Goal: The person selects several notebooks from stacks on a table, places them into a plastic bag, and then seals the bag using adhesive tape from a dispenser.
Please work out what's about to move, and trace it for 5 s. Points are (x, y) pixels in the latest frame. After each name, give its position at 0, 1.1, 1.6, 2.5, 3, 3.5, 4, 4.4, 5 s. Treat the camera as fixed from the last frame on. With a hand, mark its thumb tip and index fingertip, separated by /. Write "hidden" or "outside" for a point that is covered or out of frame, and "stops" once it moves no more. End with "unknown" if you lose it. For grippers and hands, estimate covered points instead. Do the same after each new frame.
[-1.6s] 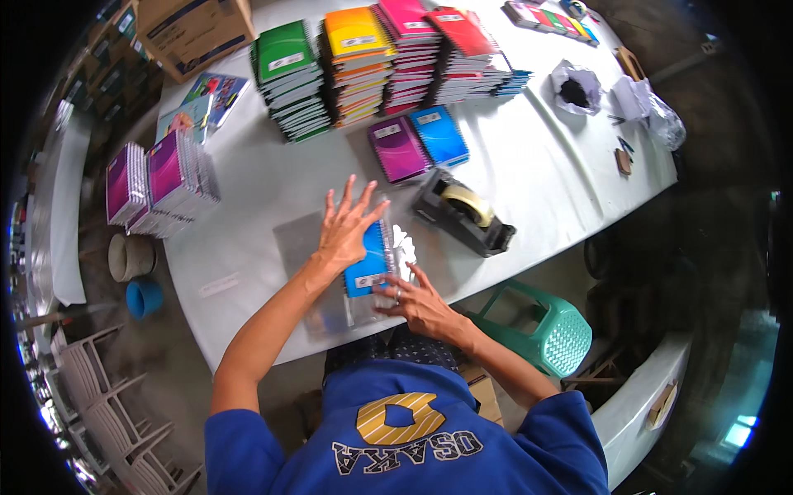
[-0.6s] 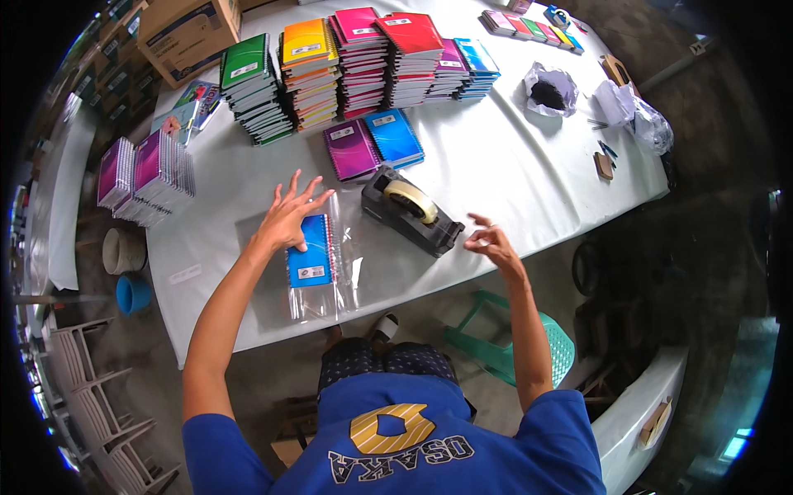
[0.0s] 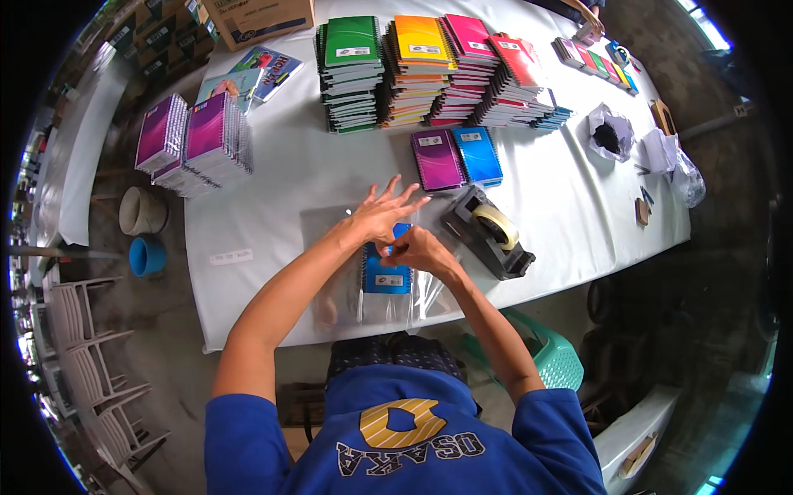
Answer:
left hand: (379, 253)/(429, 199) (372, 255)/(417, 208) (388, 246)/(431, 203) (382, 246)/(425, 201) (352, 198)/(346, 184) (377, 283)/(348, 225) (364, 260)/(330, 212) (349, 245)/(341, 204) (358, 278)/(368, 254)
right hand: (381, 263)/(392, 257) (376, 261)/(400, 261) (383, 264)/(401, 260) (394, 263)/(420, 249) (388, 256)/(398, 228) (390, 287)/(408, 235) (425, 265)/(410, 245) (427, 256)/(428, 261) (403, 286)/(404, 255)

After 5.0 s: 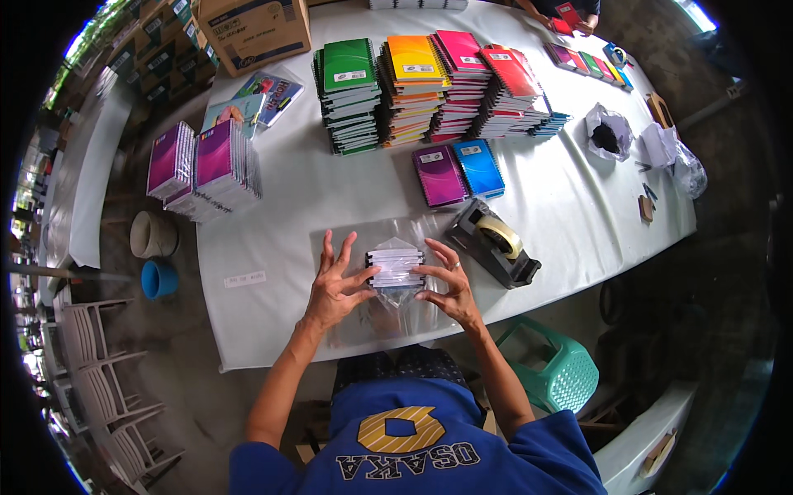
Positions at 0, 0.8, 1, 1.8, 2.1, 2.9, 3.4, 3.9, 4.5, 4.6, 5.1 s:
left hand: (370, 295)/(378, 271) (377, 293)/(384, 265) (394, 287)/(396, 258) (378, 291)/(389, 261) (379, 289)/(388, 261) (391, 267)/(400, 234) (385, 286)/(398, 249) (368, 289)/(393, 256) unknown
right hand: (414, 301)/(413, 270) (438, 271)/(428, 235) (418, 300)/(418, 266) (415, 249)/(397, 233) (415, 305)/(414, 275) (401, 264)/(408, 253) (406, 269)/(398, 256) (497, 259)/(493, 247) (533, 267)/(529, 268) (548, 278)/(548, 279) (474, 279)/(474, 287)

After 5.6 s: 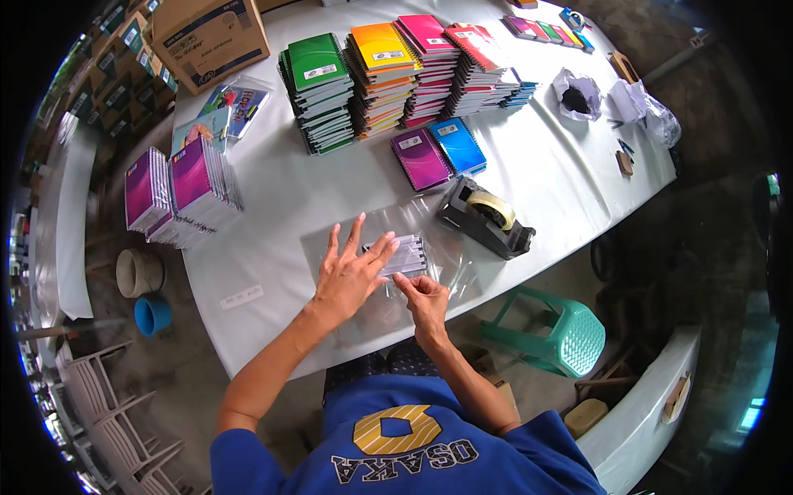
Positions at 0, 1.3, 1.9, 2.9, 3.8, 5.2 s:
plastic-wrapped notebook bundle: (399, 259) (379, 254) stops
left hand: (378, 277)/(394, 239) (391, 280)/(352, 221) (344, 246)/(327, 213) (364, 289)/(371, 264) (370, 284)/(368, 256) (369, 257)/(374, 241)
right hand: (397, 274)/(401, 290) (396, 280)/(390, 228) (416, 266)/(408, 257) (401, 261)/(380, 238) (395, 282)/(389, 253) (385, 255)/(377, 244)

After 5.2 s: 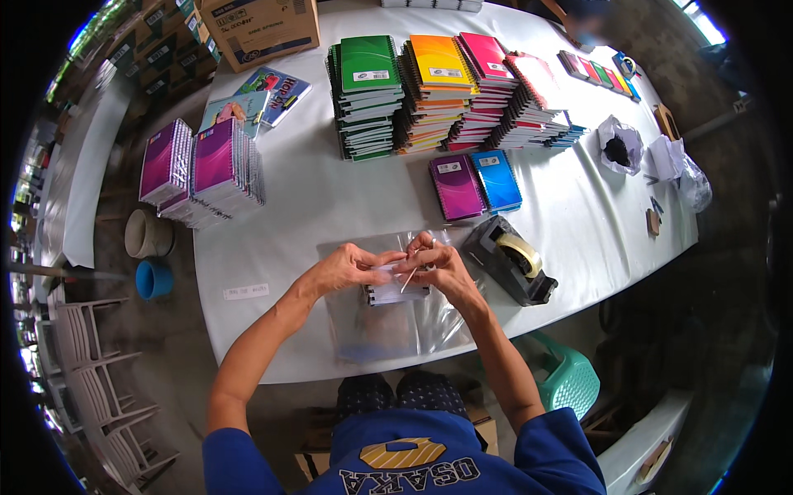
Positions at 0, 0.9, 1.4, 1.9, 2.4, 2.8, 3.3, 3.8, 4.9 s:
plastic-wrapped notebook bundle: (396, 283) (403, 284) (397, 283) (403, 285) (401, 288) (398, 311) (214, 151) (205, 145) (194, 151)
purple spiral notebook: hidden hidden (561, 111) hidden hidden hidden hidden hidden (553, 95)
left hand: (387, 283)/(395, 266) (369, 303)/(397, 272) (362, 301)/(391, 269) (374, 301)/(399, 270) (397, 290)/(406, 253) (395, 346)/(412, 318) (158, 159)/(145, 151) (159, 167)/(152, 149) (638, 316)/(656, 194)
right hand: (404, 284)/(399, 271) (550, 276)/(550, 271) (551, 298)/(552, 299) (413, 294)/(411, 304) (401, 303)/(398, 316) (426, 300)/(411, 306) (235, 142)/(252, 125) (221, 153)/(241, 131) (551, 130)/(548, 111)

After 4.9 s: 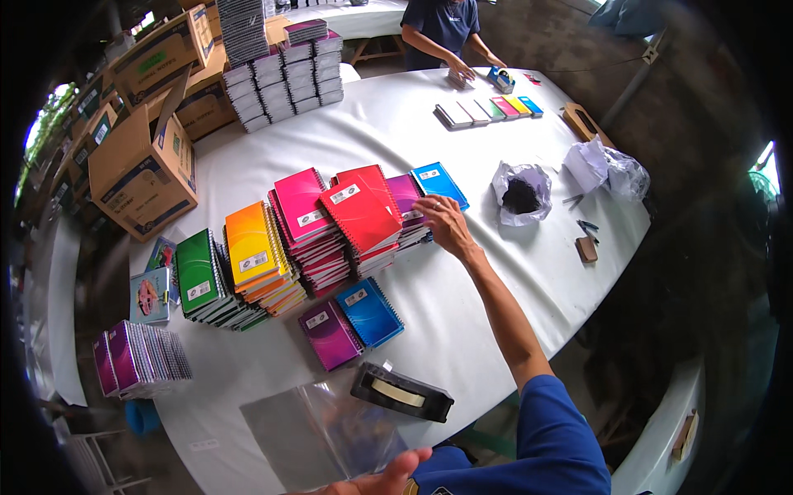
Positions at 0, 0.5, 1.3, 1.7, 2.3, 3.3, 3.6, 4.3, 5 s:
purple spiral notebook: (404, 194) (449, 213) (301, 351) (267, 334) (245, 357) hidden hidden hidden hidden
blue spiral notebook: (369, 312) (369, 312) (376, 309) (300, 361) (276, 377) hidden hidden hidden hidden
red spiral notebook: (362, 208) (362, 208) (362, 208) (362, 208) (362, 208) (321, 321) (311, 324) (278, 327) hidden
pink spiral notebook: (304, 204) (304, 204) (304, 204) (304, 204) (304, 204) (304, 204) (308, 199) (311, 323) (302, 344)
yellow spiral notebook: (250, 244) (250, 244) (250, 244) (250, 244) (250, 244) (250, 244) (250, 244) (250, 244) (248, 317)
left hand: outside/(383, 447) (371, 311)/(396, 300) (296, 352)/(304, 342) (262, 361)/(289, 344) (263, 377)/(270, 363) (310, 320)/(325, 306) (303, 326)/(309, 309) (287, 334)/(306, 318) (263, 344)/(294, 327)
right hand: (425, 224)/(414, 205) (470, 241)/(464, 229) (394, 314)/(403, 309) (313, 369)/(327, 363) (323, 345)/(312, 342) (333, 281)/(330, 266) (312, 196)/(331, 179) (321, 307)/(328, 274) (271, 285)/(263, 287)

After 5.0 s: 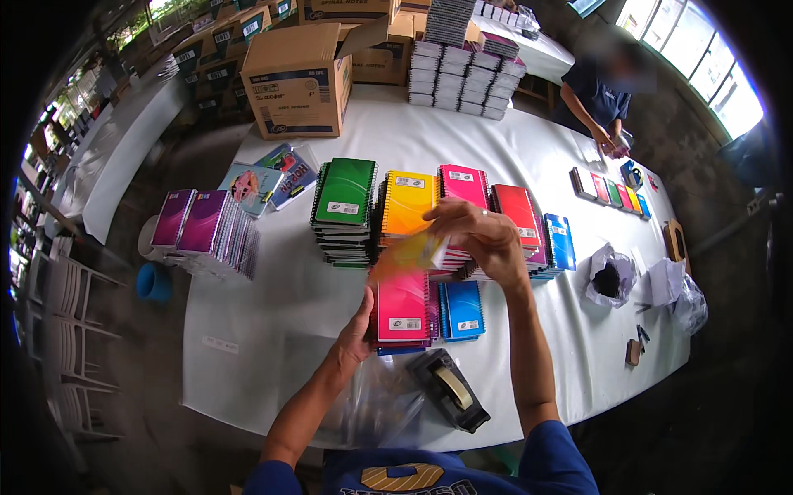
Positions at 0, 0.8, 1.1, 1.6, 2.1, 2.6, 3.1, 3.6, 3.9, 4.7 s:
pink spiral notebook: (403, 306) (338, 255) hidden hidden hidden hidden hidden hidden hidden hidden
yellow spiral notebook: (409, 256) (350, 298) (334, 289) (369, 289) (395, 290) hidden hidden hidden hidden hidden
green spiral notebook: (346, 192) (350, 206) (360, 302) (398, 308) (424, 311) (437, 334) (411, 295) hidden hidden hidden
red spiral notebook: (517, 213) (517, 213) (517, 213) (518, 218) (518, 217) (409, 323) (381, 307) (389, 291) (396, 293) (415, 288)
yellow spiral notebook: (409, 202) (409, 202) (409, 202) (409, 202) (409, 202) (409, 202) (416, 210) (423, 312) (427, 318) (448, 311)
blue spiral notebook: (560, 241) (560, 241) (560, 241) (560, 241) (560, 241) (560, 241) (560, 241) (560, 241) (562, 238) (419, 336)
left hand: (368, 287)/(397, 288) (323, 294)/(344, 286) (346, 302)/(369, 297) (384, 305)/(397, 294) (408, 303)/(421, 296) (366, 293)/(415, 290) (354, 301)/(381, 294) (392, 311)/(408, 298) (401, 320)/(415, 308) (391, 337)/(414, 317)
right hand: (445, 242)/(437, 240) (378, 244)/(358, 222) (390, 345)/(373, 330) (523, 244)/(521, 224) (521, 243)/(515, 225) (445, 290)/(431, 297) (409, 215)/(386, 214) (431, 291)/(454, 274) (559, 251)/(567, 253) (440, 362)/(458, 352)

